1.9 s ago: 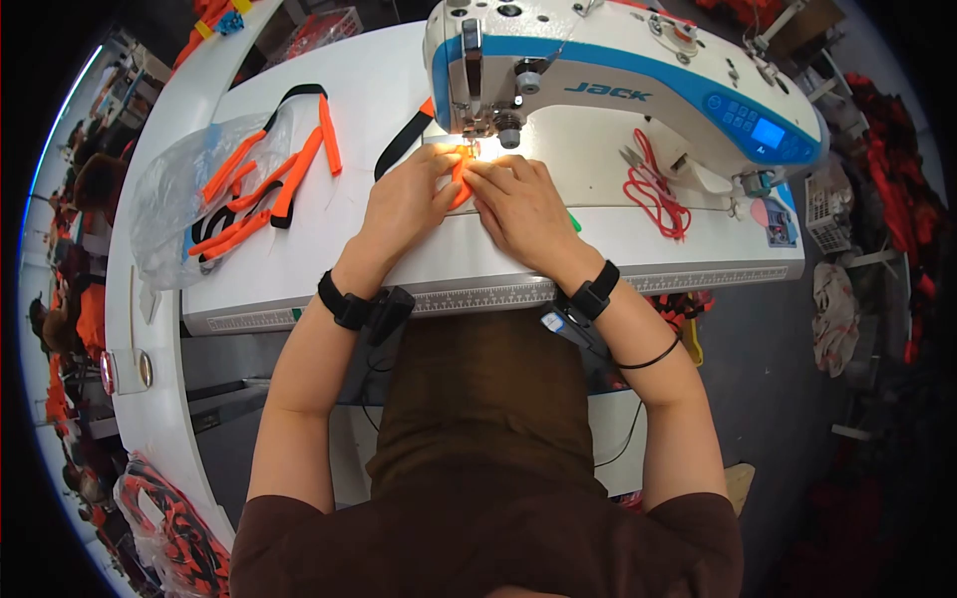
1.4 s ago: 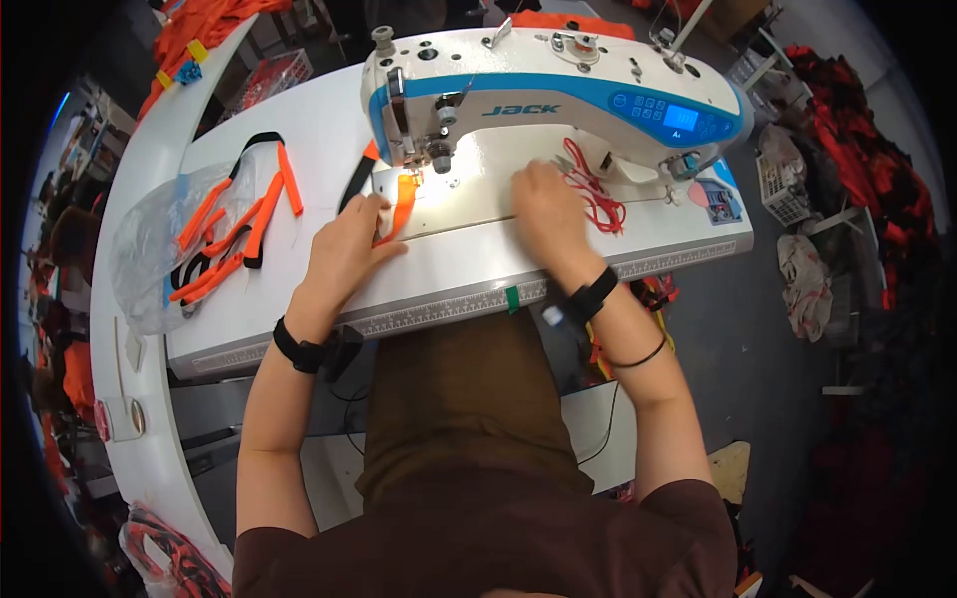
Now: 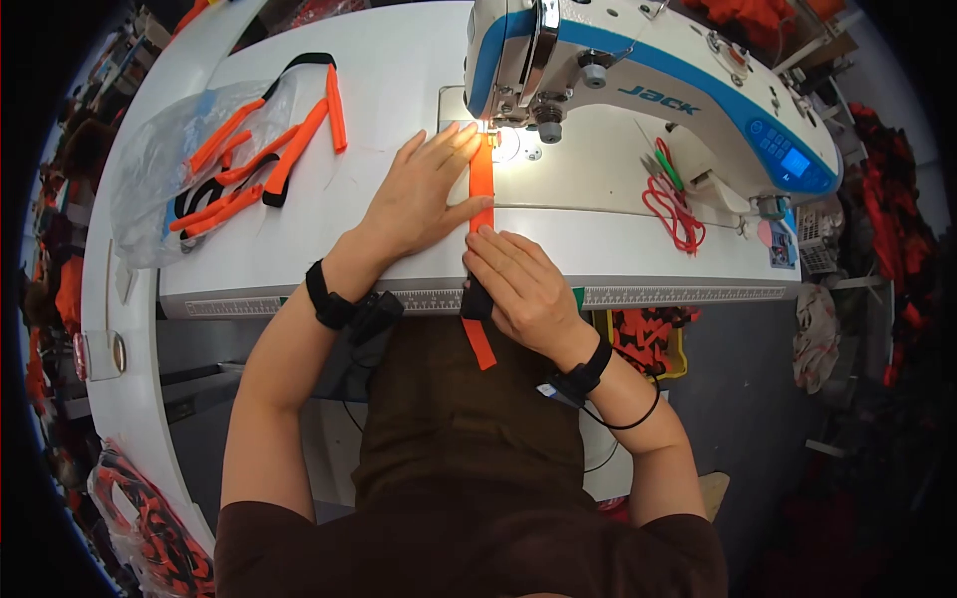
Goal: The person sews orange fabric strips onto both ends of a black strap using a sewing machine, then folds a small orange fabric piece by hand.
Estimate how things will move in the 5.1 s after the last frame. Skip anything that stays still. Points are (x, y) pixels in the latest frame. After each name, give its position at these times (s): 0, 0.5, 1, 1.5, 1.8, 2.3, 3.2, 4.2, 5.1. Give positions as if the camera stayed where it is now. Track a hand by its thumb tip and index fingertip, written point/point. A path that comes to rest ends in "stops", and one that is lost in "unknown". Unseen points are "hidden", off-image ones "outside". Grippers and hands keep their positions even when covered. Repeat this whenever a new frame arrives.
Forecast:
black strap with orange ends: (477, 287) (478, 272) (477, 271) (476, 261) (477, 253) (479, 246) (481, 226) (480, 216) (482, 210)

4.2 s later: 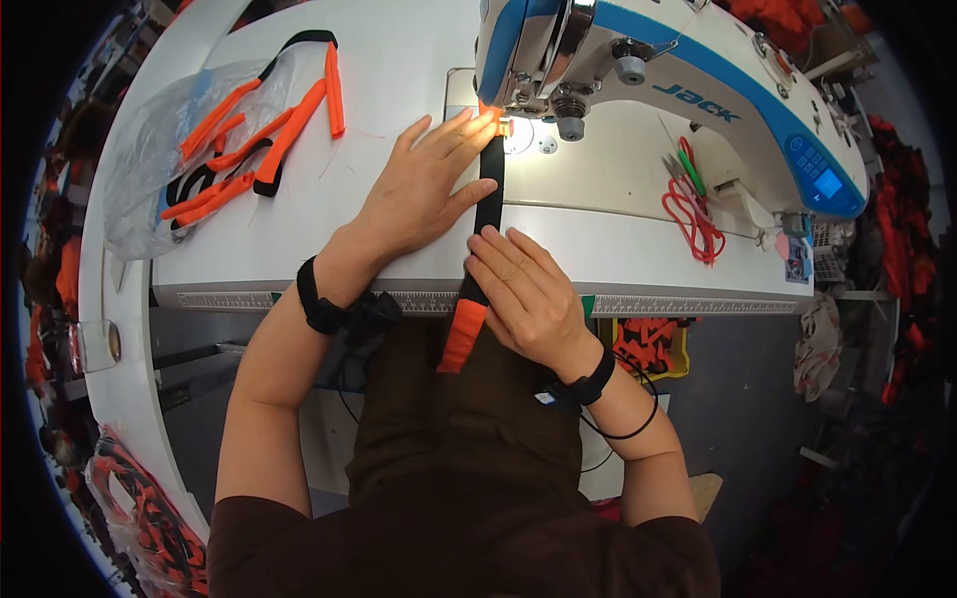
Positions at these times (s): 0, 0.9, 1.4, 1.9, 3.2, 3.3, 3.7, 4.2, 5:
black strap with orange ends: (487, 214) (489, 208) (489, 212) (589, 328) hidden hidden hidden hidden hidden
black strap with orange ends: (266, 184) (266, 184) (266, 184) (266, 184) (487, 315) (481, 309) (492, 341) (473, 367) (479, 356)
right hand: (488, 293)/(477, 259) (489, 293)/(477, 258) (490, 291)/(477, 263) (651, 332)/(634, 330) (472, 380)/(453, 394) (472, 368)/(453, 383) (474, 341)/(465, 389) (427, 416)/(435, 422) (452, 339)/(458, 331)

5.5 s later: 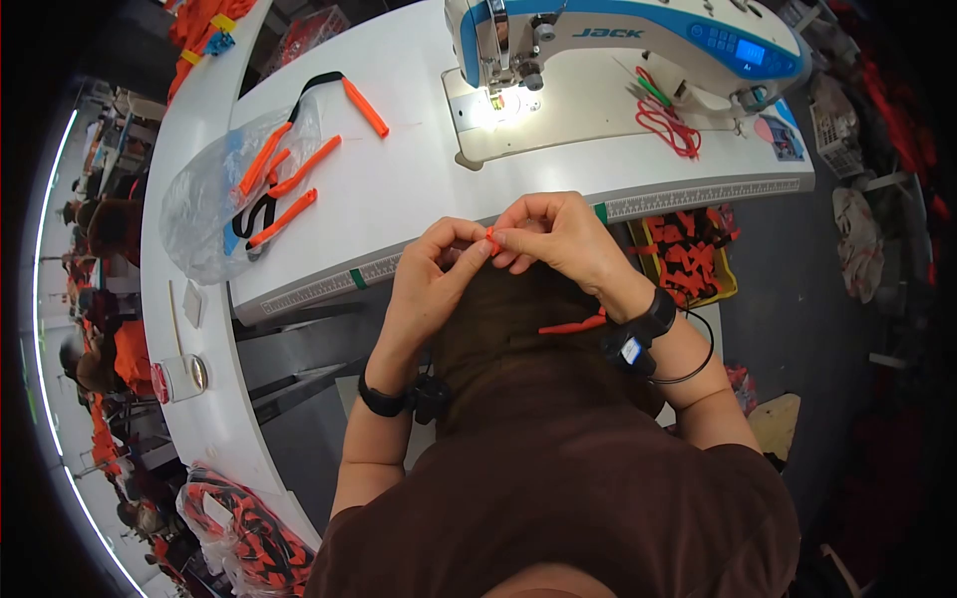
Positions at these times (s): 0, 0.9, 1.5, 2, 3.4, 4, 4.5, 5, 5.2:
black strap with orange ends: (538, 269) (523, 268) (524, 261) (533, 253) (535, 262) (540, 272) (519, 268) (517, 264) (531, 291)
left hand: (484, 246)/(485, 241) (478, 226)/(474, 229) (478, 222)/(475, 215) (484, 236)/(478, 222) (473, 240)/(463, 236) (471, 267)/(470, 266) (442, 257)/(432, 246) (443, 258)/(433, 240) (447, 256)/(443, 234)
right hand: (495, 232)/(495, 236) (498, 235)/(509, 221) (493, 230)/(500, 222) (496, 226)/(500, 224) (486, 233)/(472, 226) (483, 242)/(477, 242) (468, 249)/(461, 243) (461, 243)/(459, 239) (466, 234)/(458, 238)

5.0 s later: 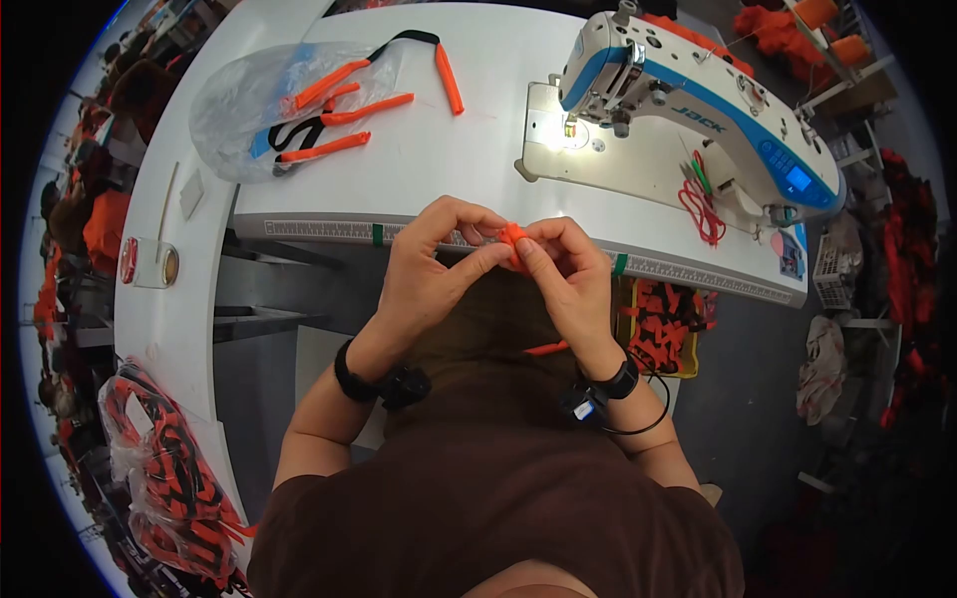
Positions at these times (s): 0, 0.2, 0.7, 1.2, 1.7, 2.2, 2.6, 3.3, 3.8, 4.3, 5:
black strap with orange ends: (538, 280) (542, 308) (537, 289) (522, 312) (521, 361) (526, 378) (529, 363) (533, 329) (537, 322) (537, 312) (520, 328)
left hand: (501, 248)/(499, 228) (505, 248)/(507, 227) (502, 253)/(502, 250) (492, 273)/(501, 276) (500, 333)/(508, 336) (503, 356)/(508, 350) (507, 341)/(511, 338) (511, 303)/(512, 297) (518, 302)/(517, 290) (518, 288)/(530, 273) (491, 306)/(489, 301)
right hand: (521, 241)/(517, 237) (527, 235)/(515, 235) (517, 248)/(521, 245) (511, 288)/(518, 287) (515, 341)/(511, 348) (521, 357)/(510, 355) (519, 342)/(514, 342) (523, 308)/(528, 308) (526, 305)/(533, 300) (533, 295)/(537, 287) (507, 309)/(509, 302)

